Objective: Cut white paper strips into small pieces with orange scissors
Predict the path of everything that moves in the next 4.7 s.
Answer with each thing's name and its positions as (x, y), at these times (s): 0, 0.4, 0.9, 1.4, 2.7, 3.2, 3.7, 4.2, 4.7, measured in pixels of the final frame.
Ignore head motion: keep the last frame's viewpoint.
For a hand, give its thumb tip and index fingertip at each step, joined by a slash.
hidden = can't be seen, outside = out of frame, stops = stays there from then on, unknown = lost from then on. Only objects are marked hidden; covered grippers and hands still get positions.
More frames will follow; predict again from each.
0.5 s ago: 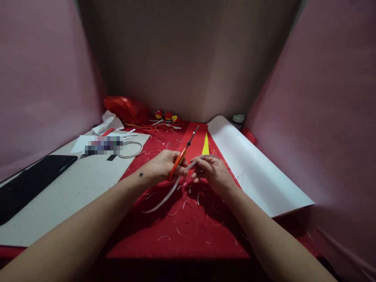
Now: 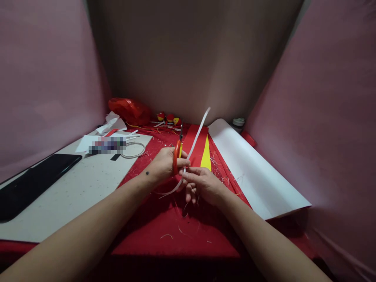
orange-handled scissors: (179, 152) (175, 147) (172, 148) (176, 148) (176, 149) (170, 145) (158, 165) (120, 228) (112, 234)
thin white and red paper strip: (189, 159) (206, 162) (237, 132) (227, 143) (222, 154) (226, 161) (231, 171) (240, 186) (240, 186)
red corrugated paper sheet: (194, 143) (194, 143) (194, 143) (194, 143) (194, 143) (194, 143) (193, 147) (179, 216) (184, 215)
left hand: (192, 163)/(189, 159) (190, 156)/(186, 153) (183, 156)/(179, 155) (184, 160)/(180, 158) (180, 161)/(178, 160) (174, 160)/(173, 160) unknown
right hand: (184, 175)/(178, 178) (201, 163)/(199, 166) (238, 147)/(239, 144) (235, 155)/(234, 146) (222, 161)/(224, 160) (203, 164)/(203, 164) (207, 154)/(209, 155) (199, 260)/(203, 245) (186, 266)/(191, 278)

